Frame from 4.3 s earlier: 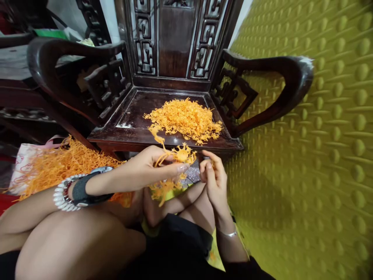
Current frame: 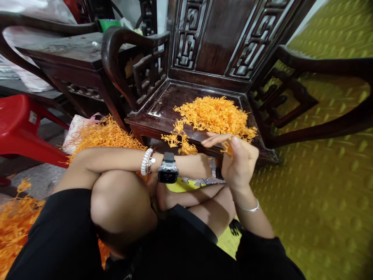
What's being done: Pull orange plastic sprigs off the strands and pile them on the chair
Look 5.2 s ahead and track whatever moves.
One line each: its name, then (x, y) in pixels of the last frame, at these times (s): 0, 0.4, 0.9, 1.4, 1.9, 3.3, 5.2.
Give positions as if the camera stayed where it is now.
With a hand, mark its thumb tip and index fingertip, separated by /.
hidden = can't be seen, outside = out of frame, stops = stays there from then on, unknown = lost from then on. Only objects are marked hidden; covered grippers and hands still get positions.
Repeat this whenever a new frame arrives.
orange plastic strand with sprigs: (184, 145) (217, 159) (198, 154) (194, 158) (225, 152) (167, 119) (200, 130)
right hand: (230, 139)/(209, 148) (229, 144)/(222, 139) (220, 157)/(226, 153) (213, 139)/(209, 145) outside/(360, 182) (197, 132)/(198, 140) unknown

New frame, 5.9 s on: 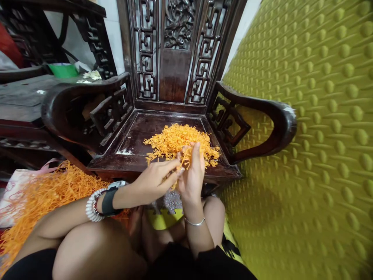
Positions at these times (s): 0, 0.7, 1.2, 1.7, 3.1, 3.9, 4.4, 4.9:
orange plastic strand with sprigs: (182, 163) (171, 209) (171, 224) (168, 194) (166, 171) (148, 165) (147, 216) (141, 213)
left hand: (180, 171)/(178, 178) (176, 197)/(164, 214) (177, 212)/(163, 237) (172, 172)/(162, 197) (162, 171)/(162, 181) (165, 178)/(158, 183) (161, 185)/(150, 205) (146, 179)/(137, 208)
right hand: (195, 147)/(187, 140) (225, 162)/(228, 193) (228, 174)/(243, 191) (216, 133)/(199, 146) (187, 163)/(176, 150) (164, 144)/(162, 146) (195, 146)/(179, 152) (227, 110)/(210, 130)

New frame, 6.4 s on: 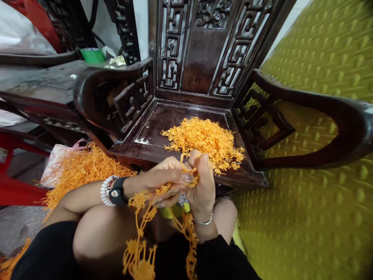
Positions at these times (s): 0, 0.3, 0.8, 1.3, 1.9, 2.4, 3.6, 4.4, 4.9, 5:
orange plastic strand with sprigs: (166, 202) (160, 205) (172, 196) (145, 213) (141, 208) (155, 198) (170, 200) (185, 185) (192, 168) (198, 163)
left hand: (195, 174)/(169, 190) (198, 174)/(173, 191) (192, 173)/(176, 181) (196, 194)/(163, 202) (195, 172)/(157, 188) (170, 163)/(174, 175) (180, 146)/(155, 166) (187, 151)/(191, 164) (205, 133)/(224, 133) (207, 136)/(225, 132)
right hand: (203, 153)/(193, 172) (217, 156)/(198, 172) (181, 149)/(189, 161) (201, 167)/(193, 180) (193, 156)/(189, 160) (204, 119)/(205, 114) (253, 152)/(233, 171) (211, 127)/(205, 121) (215, 121)/(213, 122) (229, 122)/(207, 130)

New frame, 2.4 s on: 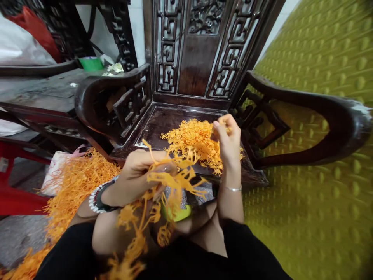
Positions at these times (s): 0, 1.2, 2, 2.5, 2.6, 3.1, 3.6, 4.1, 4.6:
orange plastic strand with sprigs: (156, 198) (170, 200) (185, 185) (191, 168) (196, 164) (199, 191) (174, 184) (172, 166) (143, 166)
left hand: (169, 165)/(174, 176) (177, 148)/(156, 169) (186, 152)/(190, 165) (201, 134)/(219, 133) (204, 137)/(221, 132) (197, 145)/(204, 166) (172, 131)/(188, 148) (174, 133)/(190, 144) (141, 124)/(162, 136)
right hand: (202, 121)/(202, 116) (248, 151)/(231, 169) (209, 128)/(203, 122) (212, 122)/(210, 123) (225, 123)/(204, 131) (296, 178)/(276, 190) (233, 165)/(217, 159) (187, 181)/(194, 185) (305, 181)/(274, 154)

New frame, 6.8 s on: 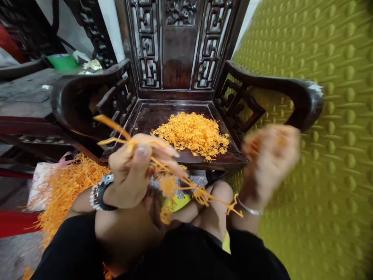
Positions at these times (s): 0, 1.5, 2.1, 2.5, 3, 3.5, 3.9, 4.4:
orange plastic strand with sprigs: (166, 171) (174, 172) (199, 188) (162, 174) (143, 161) (149, 158) (151, 157) (135, 154)
left hand: (139, 139)/(159, 146) (171, 160)/(165, 173) (193, 185)/(182, 192) (162, 160)/(146, 188) (142, 132)/(140, 161) (141, 138)/(130, 168) (150, 145)/(150, 169) (127, 137)/(121, 166)
right hand: (271, 130)/(263, 129) (187, 186)/(208, 196) (243, 196)/(243, 215) unknown

